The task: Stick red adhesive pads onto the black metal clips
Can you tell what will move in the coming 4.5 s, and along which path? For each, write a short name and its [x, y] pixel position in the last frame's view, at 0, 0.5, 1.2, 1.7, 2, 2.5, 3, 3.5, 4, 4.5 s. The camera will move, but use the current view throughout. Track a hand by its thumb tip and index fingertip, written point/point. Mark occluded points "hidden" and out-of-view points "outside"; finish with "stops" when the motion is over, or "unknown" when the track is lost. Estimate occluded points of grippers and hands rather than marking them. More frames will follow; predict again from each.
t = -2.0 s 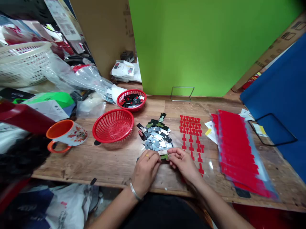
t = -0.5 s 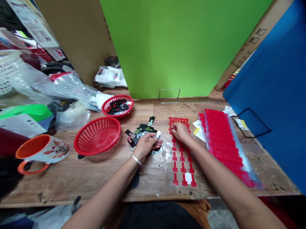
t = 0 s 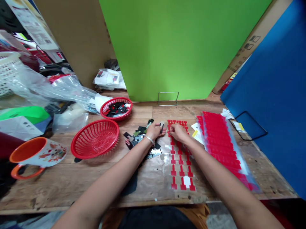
black metal clip: [161, 127] [165, 123] [170, 130] [163, 147] stops
red adhesive pad: hidden [169, 131] [175, 136] [167, 147] [167, 148] [167, 148] [167, 148] [167, 148] stops
left hand: [164, 127]/[161, 125] [168, 123]/[167, 121] [171, 134]/[171, 129] [167, 153]/[165, 145] [168, 153]/[166, 146] [169, 154]/[167, 147] [168, 154]/[167, 146] [168, 154]/[167, 147] [167, 150]/[165, 146] [167, 150]/[167, 146]
right hand: [172, 133]/[170, 132] [172, 133]/[170, 132] [175, 136]/[178, 136] [168, 148]/[171, 146] [168, 149]/[170, 147] [168, 150]/[170, 148] [168, 150]/[170, 147] [169, 150]/[170, 148] [168, 151]/[167, 149] [169, 145]/[170, 145]

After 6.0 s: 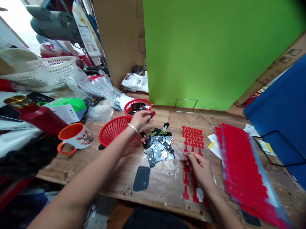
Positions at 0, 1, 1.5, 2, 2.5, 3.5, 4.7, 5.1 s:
black metal clip: hidden hidden [168, 158] [174, 156] [184, 136] [186, 139] [182, 148] [182, 148]
red adhesive pad: hidden hidden hidden hidden [190, 139] [192, 141] [186, 148] [186, 148]
left hand: [154, 117]/[154, 115] [161, 153]/[163, 149] [167, 160]/[166, 156] [177, 157]/[175, 159] [187, 138]/[184, 136] [189, 144]/[188, 138] [187, 156]/[186, 148] [187, 156]/[186, 148]
right hand: [189, 154]/[184, 154] [174, 153]/[172, 156] [176, 162]/[174, 158] [195, 150]/[192, 149] [193, 140]/[191, 139] [194, 143]/[196, 142] [186, 150]/[188, 148] [186, 151]/[189, 149]

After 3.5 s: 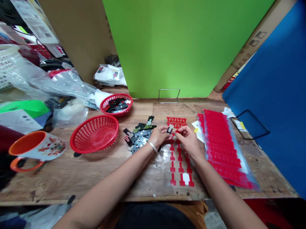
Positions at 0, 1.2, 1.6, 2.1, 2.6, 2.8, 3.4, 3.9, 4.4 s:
black metal clip: [170, 130] [165, 140] [165, 141] [166, 141] [166, 141] [167, 141] [167, 142] [167, 147] hidden
red adhesive pad: [175, 132] [169, 139] [169, 140] [169, 140] [168, 141] [168, 141] [168, 141] [169, 146] hidden
left hand: [173, 135]/[171, 130] [170, 148]/[169, 140] [170, 148]/[169, 140] [171, 148]/[170, 140] [170, 143]/[170, 140] [171, 144]/[171, 140] [171, 145]/[172, 142] [171, 148]/[171, 147] [122, 100]/[120, 96]
right hand: [176, 133]/[179, 132] [169, 142]/[171, 140] [169, 143]/[172, 140] [169, 142]/[171, 140] [173, 141]/[171, 140] [172, 139]/[172, 139] [171, 140]/[174, 139] [172, 141]/[171, 148] [171, 146]/[170, 147]

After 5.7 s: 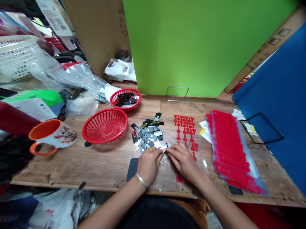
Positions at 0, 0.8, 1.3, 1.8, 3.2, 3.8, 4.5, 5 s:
black metal clip: [164, 151] [165, 146] [183, 125] [181, 125] [178, 139] [180, 137] [181, 139] [182, 140]
red adhesive pad: hidden hidden [187, 128] [187, 129] [182, 139] [181, 139] [183, 138] [183, 140]
left hand: [163, 154]/[165, 153] [168, 148]/[167, 148] [185, 127]/[183, 126] [185, 125]/[183, 125] [183, 146]/[181, 139] [184, 142]/[182, 139] [186, 143]/[184, 140] [186, 144]/[185, 141]
right hand: [172, 155]/[165, 149] [187, 135]/[184, 133] [190, 129]/[188, 129] [191, 128]/[190, 129] [182, 140]/[184, 139] [185, 141]/[184, 140] [187, 138]/[187, 138] [187, 138]/[188, 140]

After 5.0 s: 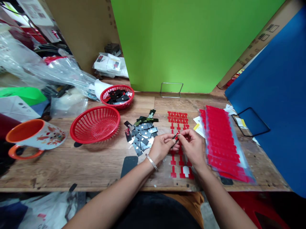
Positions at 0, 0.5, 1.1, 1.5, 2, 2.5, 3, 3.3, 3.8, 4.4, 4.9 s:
black metal clip: [175, 137] [176, 142] [176, 145] [160, 133] hidden hidden hidden hidden hidden hidden hidden
red adhesive pad: [177, 136] [178, 141] [178, 143] [162, 131] hidden hidden hidden hidden hidden hidden hidden
red adhesive pad: hidden hidden hidden hidden hidden hidden [187, 125] [187, 125] [198, 131] [180, 148] [177, 156]
left hand: [180, 140]/[179, 137] [182, 145]/[182, 143] [182, 147]/[182, 146] [162, 134]/[164, 132] [124, 96]/[123, 89] [177, 134]/[178, 135] [187, 138]/[185, 126] [187, 137]/[185, 126] [177, 127]/[176, 121] [156, 113]/[153, 111] [156, 117]/[154, 112]
right hand: [180, 135]/[181, 136] [181, 138]/[187, 131] [180, 139]/[179, 144] [182, 139]/[177, 141] [181, 141]/[179, 142] [190, 125]/[188, 126] [190, 125]/[186, 127] [190, 126]/[188, 127] [198, 132]/[201, 130] [182, 148]/[185, 148] [180, 156]/[181, 156]

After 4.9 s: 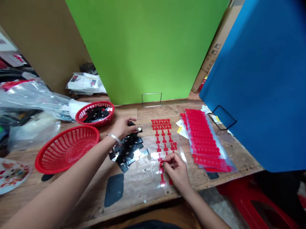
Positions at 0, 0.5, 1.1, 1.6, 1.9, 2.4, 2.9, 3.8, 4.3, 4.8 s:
red adhesive pad: [163, 163] [165, 161] [152, 174] [152, 173] [151, 173] [151, 172] [151, 172] [151, 171] stops
black metal clip: [131, 124] [141, 175] [149, 171] [148, 172] [147, 173] [148, 172] stops
left hand: [139, 128]/[137, 123] [141, 176]/[138, 175] [152, 175]/[151, 168] [151, 176]/[152, 167] [151, 176]/[152, 168] [151, 176]/[152, 168] stops
right hand: [166, 163]/[167, 162] [167, 162]/[168, 161] [154, 174]/[157, 172] [153, 174]/[155, 171] [153, 174]/[156, 171] [154, 174]/[155, 171] [154, 174]/[155, 171] [155, 171]/[156, 171] [152, 168]/[155, 169] [152, 168]/[156, 166]

